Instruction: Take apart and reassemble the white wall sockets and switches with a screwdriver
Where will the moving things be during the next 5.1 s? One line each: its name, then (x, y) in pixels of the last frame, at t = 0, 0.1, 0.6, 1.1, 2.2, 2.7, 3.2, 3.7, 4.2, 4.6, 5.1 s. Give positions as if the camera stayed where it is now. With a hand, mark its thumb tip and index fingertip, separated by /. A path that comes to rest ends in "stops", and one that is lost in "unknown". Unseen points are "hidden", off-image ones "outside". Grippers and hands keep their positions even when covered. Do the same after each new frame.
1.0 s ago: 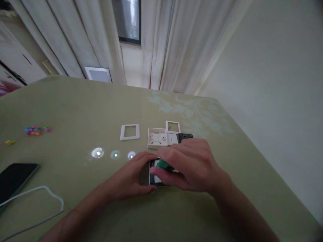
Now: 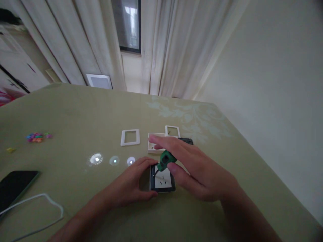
green-handled screwdriver: (164, 162) (162, 165) (163, 169) (191, 142) (195, 151) (198, 150) stops
white wall socket with dark rim: (163, 179) (163, 179) (163, 179) (165, 182) (166, 183) (166, 183) (166, 183) (166, 183) (166, 183) (169, 185) (172, 185)
small metal screw: hidden hidden hidden hidden hidden (168, 167) (175, 177) (175, 182) (175, 185) (172, 182) (170, 178)
left hand: (155, 192)/(161, 164) (155, 192)/(160, 163) (156, 192)/(161, 166) (154, 185)/(157, 163) (141, 135)/(140, 136) (164, 166)/(166, 165) (168, 177)/(175, 179) (171, 181)/(176, 184) (174, 180)/(170, 185) (175, 183)/(170, 187) (176, 190)/(176, 180)
right hand: (164, 168)/(150, 146) (163, 171)/(149, 154) (156, 182)/(155, 169) (206, 138)/(208, 139) (213, 144)/(207, 150) (214, 143)/(210, 149) (214, 142)/(211, 149) (215, 142)/(211, 149) stops

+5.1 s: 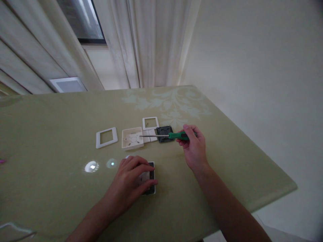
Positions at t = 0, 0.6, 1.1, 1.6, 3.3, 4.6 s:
green-handled screwdriver: (172, 136) (152, 154) (138, 152) (136, 154) (130, 160) (136, 160)
white wall socket with dark rim: (144, 178) (138, 169) stops
left hand: (154, 180)/(154, 170) (146, 182)/(146, 155) (148, 182)/(147, 157) (148, 183)/(147, 155) (150, 182)/(149, 159) (149, 182)/(149, 157)
right hand: (185, 124)/(186, 132) (153, 135)/(153, 139) (128, 138)/(131, 145) (129, 139)/(132, 144) (129, 151)/(119, 148) (139, 152)/(129, 144)

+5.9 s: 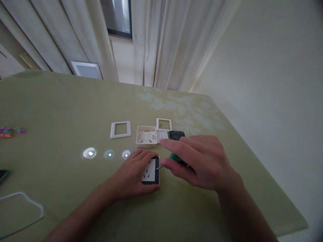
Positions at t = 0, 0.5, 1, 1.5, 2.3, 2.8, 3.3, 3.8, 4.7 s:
green-handled screwdriver: (173, 159) (171, 161) (170, 158) (169, 159) (167, 159) (166, 160) (167, 161) (166, 157) (170, 166)
right hand: (163, 162)/(161, 146) (164, 162)/(165, 149) (174, 164)/(153, 143) (167, 157)/(161, 146) (168, 165)/(152, 147) (159, 170)/(156, 159) (163, 172)/(161, 154) (165, 168)/(161, 148) (167, 160)/(168, 145)

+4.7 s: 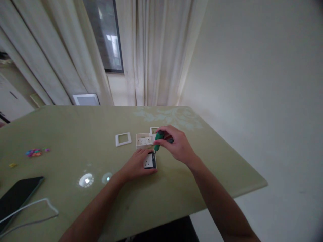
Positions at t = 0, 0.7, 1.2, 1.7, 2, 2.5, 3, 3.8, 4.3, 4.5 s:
green-handled screwdriver: (157, 144) (155, 140) (164, 139) (172, 142) (173, 142) (174, 143) (176, 142) (199, 142) (182, 146) (184, 146)
white wall socket with dark rim: (149, 161) (149, 161) (149, 161) (149, 161) (149, 161) (150, 166) (150, 169) (185, 148) (194, 148) (194, 148)
white socket cover frame: (123, 139) (123, 139) (123, 139) (123, 140) (119, 153) (151, 163) (151, 168) (186, 146) (195, 147) (195, 147)
white switch back box: (143, 140) (143, 140) (143, 140) (143, 140) (143, 140) (143, 140) (143, 140) (143, 140) (149, 159) (153, 169)
left hand: (155, 170)/(155, 152) (155, 168)/(154, 151) (157, 170)/(156, 153) (122, 144)/(120, 144) (123, 160)/(117, 161) (148, 173)/(148, 169) (150, 179)/(155, 159) (188, 154)/(189, 139) (149, 165)/(149, 151) (166, 167)/(163, 147)
right hand: (155, 141)/(155, 133) (153, 146)/(152, 135) (164, 136)/(169, 131) (177, 132)/(176, 135) (178, 132)/(177, 135) (177, 133)/(176, 136) (180, 132)/(179, 135) (204, 129)/(197, 129) (183, 132)/(179, 137) (185, 132)/(180, 136)

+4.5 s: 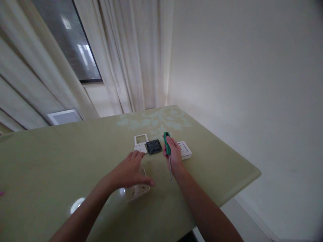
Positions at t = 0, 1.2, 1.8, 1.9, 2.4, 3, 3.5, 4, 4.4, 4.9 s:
green-handled screwdriver: (169, 152) (167, 157) (150, 180) (150, 178) (156, 172) (156, 170) (158, 164) (161, 161) stops
dark switch mechanism plate: (154, 147) (143, 155) (121, 175) (126, 174) (135, 181) (136, 184) stops
white switch rocker: (138, 149) (138, 149) (138, 149) (138, 149) (138, 149) (138, 149) (138, 149) (137, 152) (136, 155) (136, 155)
left hand: (153, 181)/(149, 157) (145, 155)/(143, 143) (115, 179)/(119, 164) (120, 181)/(119, 163) (132, 199)/(131, 171) (130, 202)/(132, 176) (136, 171)/(137, 159) unknown
right hand: (167, 136)/(164, 141) (165, 138)/(160, 143) (132, 171)/(136, 173) (133, 170)/(140, 169) (141, 177)/(144, 169) (142, 175)/(145, 171) (145, 158)/(146, 158) (150, 150)/(150, 151) stops

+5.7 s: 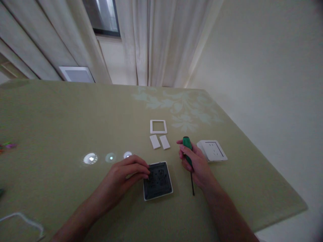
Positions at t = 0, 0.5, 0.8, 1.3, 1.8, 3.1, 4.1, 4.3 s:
green-handled screwdriver: (190, 161) (190, 161) (190, 161) (190, 160) (191, 161) (191, 161) (192, 160) (189, 150)
white switch back box: (158, 182) (158, 182) (158, 182) (158, 182) (158, 182) (157, 180) (158, 178) (159, 170)
dark switch mechanism plate: (157, 181) (157, 181) (157, 181) (157, 181) (157, 181) (157, 179) (158, 177) (159, 170)
left hand: (146, 171)/(150, 176) (140, 177)/(150, 182) (138, 175)/(149, 179) (141, 179)/(150, 183) (146, 181)/(150, 184) (150, 189)/(152, 166) (150, 191)/(155, 163) (153, 184)/(154, 158)
right hand: (180, 145)/(178, 143) (181, 145)/(178, 143) (181, 145)/(178, 143) (181, 145)/(178, 143) (181, 145)/(179, 143) (181, 145)/(179, 143) (200, 135)/(189, 141) (207, 119)/(185, 137)

